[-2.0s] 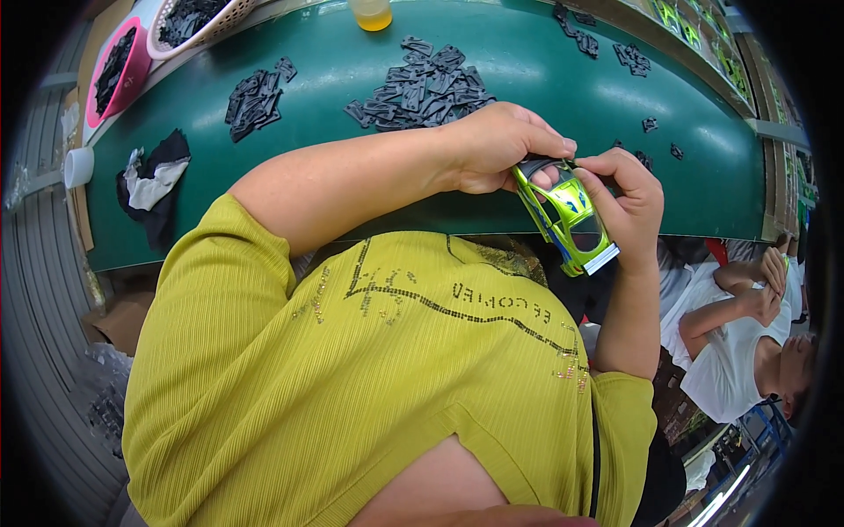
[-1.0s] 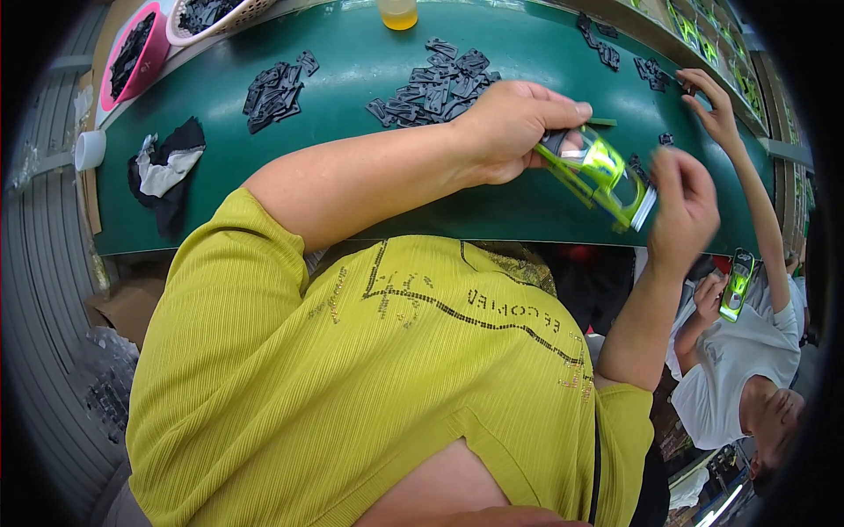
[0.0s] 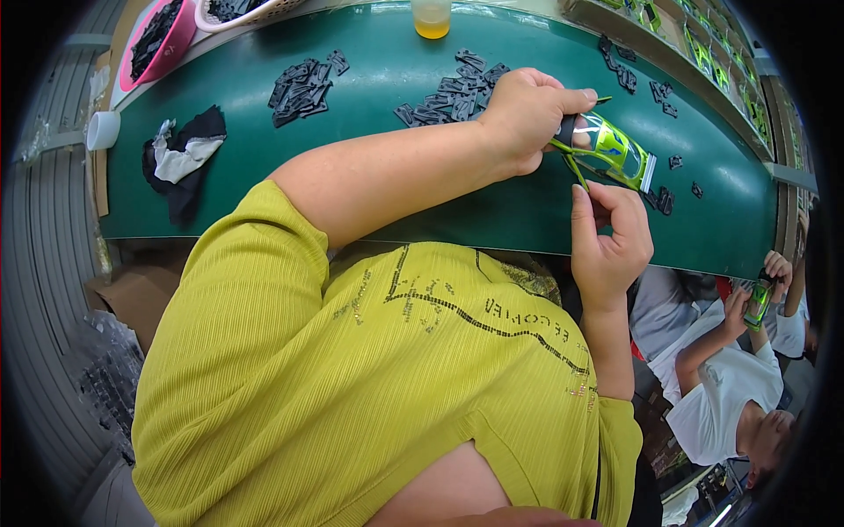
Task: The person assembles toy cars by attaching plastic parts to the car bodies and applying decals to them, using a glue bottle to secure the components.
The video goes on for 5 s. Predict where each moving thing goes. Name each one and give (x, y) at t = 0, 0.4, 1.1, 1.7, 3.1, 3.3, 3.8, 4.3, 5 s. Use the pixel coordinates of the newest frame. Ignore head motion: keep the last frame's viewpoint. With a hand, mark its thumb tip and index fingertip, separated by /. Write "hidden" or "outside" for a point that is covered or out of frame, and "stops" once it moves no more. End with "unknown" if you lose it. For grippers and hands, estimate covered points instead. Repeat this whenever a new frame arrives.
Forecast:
lime green toy car body: (607, 149) (608, 155) (581, 158) (621, 142) hidden hidden hidden hidden hidden
lime green toy car body: hidden hidden hidden hidden (700, 60) (738, 70) (605, 209) (596, 194) (600, 198)
small black plastic part: hidden hidden hidden hidden hidden (677, 163) (677, 163) (675, 160) (688, 176)
left hand: (591, 94)/(572, 96) (595, 103)/(575, 102) (598, 104)/(578, 116) (586, 80)/(568, 75) (605, 164)/(603, 137) (602, 154)/(605, 126) (566, 207)/(606, 172) (568, 200)/(592, 151) (572, 169)/(585, 156)
right hand: (577, 190)/(589, 187) (579, 194)/(590, 197) (572, 186)/(605, 125) (649, 170)/(651, 145) (698, 60)/(715, 73) (752, 78)/(737, 69) (655, 208)/(645, 208) (669, 155)/(681, 157) (688, 175)/(686, 157)

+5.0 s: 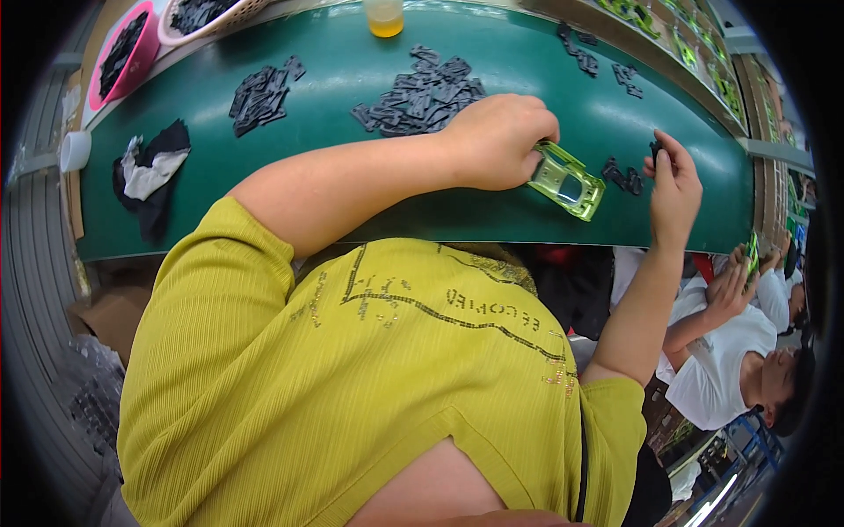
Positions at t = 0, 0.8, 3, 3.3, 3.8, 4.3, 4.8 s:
lime green toy car body: (564, 179) (552, 170) (553, 176) (543, 183) (553, 178) (543, 187) (546, 187)
left hand: (532, 154)/(545, 139) (532, 149)/(541, 137) (537, 146)/(534, 142) (533, 154)/(527, 149) (535, 149)/(534, 140) (531, 154)/(527, 149) (532, 156)/(529, 149)
right hand: (655, 149)/(652, 132) (566, 160)/(571, 152) (571, 160)/(575, 154) (560, 164)/(567, 161) (566, 166)/(569, 159) (560, 169)/(569, 169) (555, 168)/(562, 164)

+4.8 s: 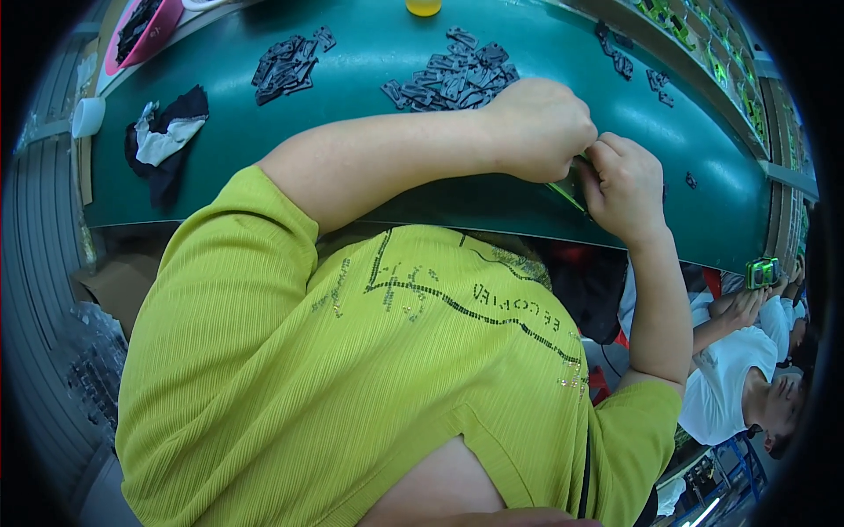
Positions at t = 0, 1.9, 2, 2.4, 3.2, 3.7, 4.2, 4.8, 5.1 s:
lime green toy car body: (570, 188) (599, 166) (598, 166) (598, 165) (588, 157) (586, 153) (588, 152) (601, 158) (601, 156)
left hand: (559, 156)/(556, 149) (561, 176)/(581, 135) (561, 176)/(581, 135) (560, 171)/(583, 131) (560, 157)/(597, 132) (561, 157)/(595, 128) (566, 158)/(595, 129) stops
right hand: (580, 170)/(588, 167) (616, 83)/(626, 79) (616, 83)/(626, 78) (611, 93)/(621, 92) (593, 170)/(587, 163) (596, 170)/(586, 161) (601, 171)/(597, 164) (644, 95)/(643, 94) (658, 102)/(668, 113)

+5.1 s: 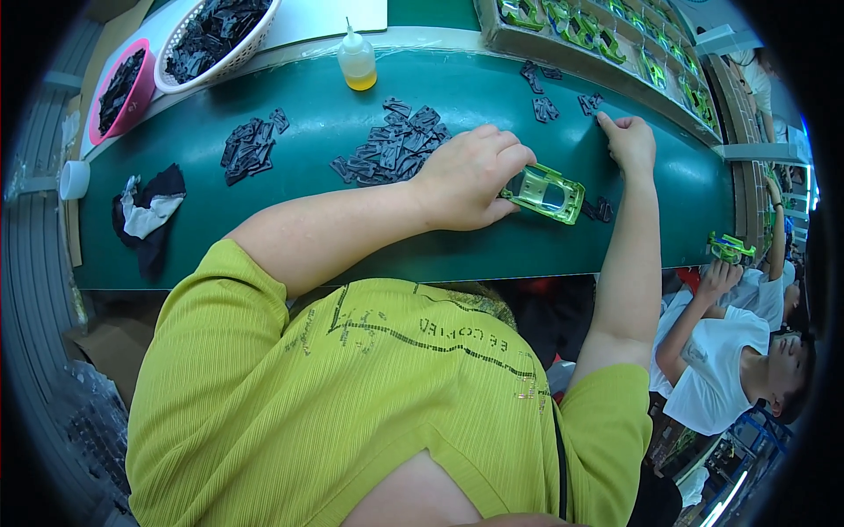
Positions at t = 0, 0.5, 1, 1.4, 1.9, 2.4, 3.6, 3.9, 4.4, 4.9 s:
small black plastic part: hidden hidden hidden hidden hidden hidden (531, 186) (550, 183) (578, 180) (601, 177)
right hand: (603, 120)/(616, 129) (604, 130)/(616, 137) (543, 199)/(542, 191) (539, 201)/(534, 196) (576, 167)/(571, 158) (619, 195)/(625, 196) (544, 197)/(541, 183) (540, 201)/(537, 193) (543, 202)/(536, 195) (610, 186)/(607, 177)

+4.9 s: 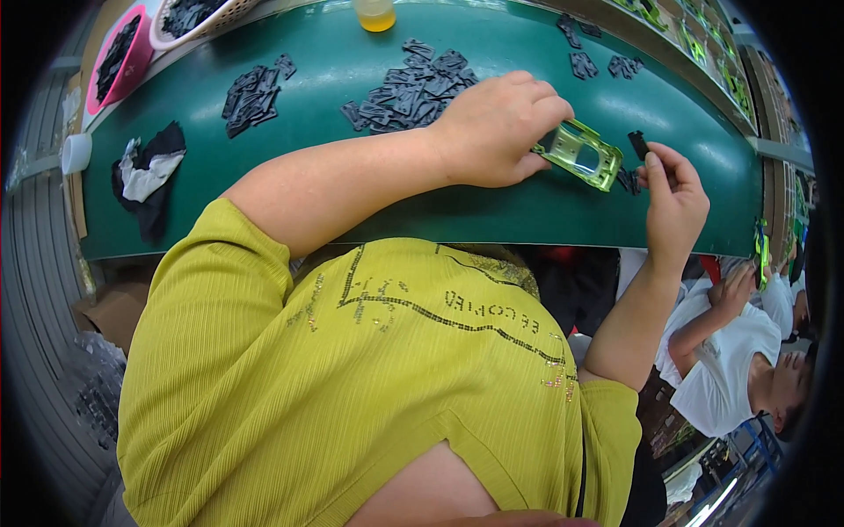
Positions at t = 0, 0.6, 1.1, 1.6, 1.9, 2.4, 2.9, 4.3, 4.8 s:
small black plastic part: hidden (623, 176) (635, 175) (594, 158) hidden hidden hidden hidden hidden
small black plastic part: hidden hidden hidden hidden hidden hidden hidden (616, 165) (561, 155)
left hand: (541, 159)/(566, 119) (537, 155)/(564, 114) (538, 156)/(564, 115) (542, 158)/(567, 121) (539, 155)/(569, 124) (535, 156)/(568, 125) (538, 163)/(558, 143) (532, 159)/(539, 140) (534, 153)/(560, 129)
right hand: (647, 155)/(644, 145) (624, 181)/(630, 172) (629, 183)/(629, 165) (604, 166)/(603, 154) (581, 164)/(578, 154) (578, 166)/(564, 156) (576, 165)/(561, 158) (614, 173)/(627, 168) (578, 164)/(578, 157)

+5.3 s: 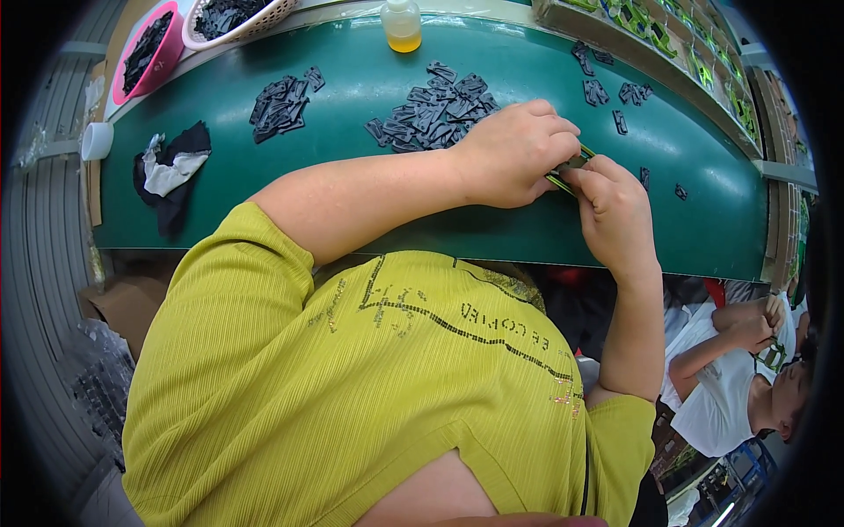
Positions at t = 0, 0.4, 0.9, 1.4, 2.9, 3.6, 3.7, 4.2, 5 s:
glue bottle with yellow liquid: (401, 25) (401, 25) (401, 25) (401, 25) (417, 20) (666, 126) (677, 110) (602, 55) (613, 72)
small black plastic part: hidden hidden hidden hidden (383, 120) (507, 60) (518, 53) (520, 74) (518, 76)
left hand: (544, 176)/(569, 156) (544, 176)/(562, 164) (546, 182)/(557, 160) (543, 171)/(553, 142) (385, 128)/(386, 109) (503, 68)/(513, 58) (514, 58)/(521, 48) (516, 73)/(524, 65) (516, 82)/(524, 74)
right hand: (583, 186)/(567, 176) (580, 184)/(575, 183) (659, 180)/(660, 173) (644, 164)/(636, 142) (395, 29)/outside (682, 118)/(679, 99) (694, 123)/(696, 96) (632, 84)/(642, 64) (602, 86)/(631, 67)

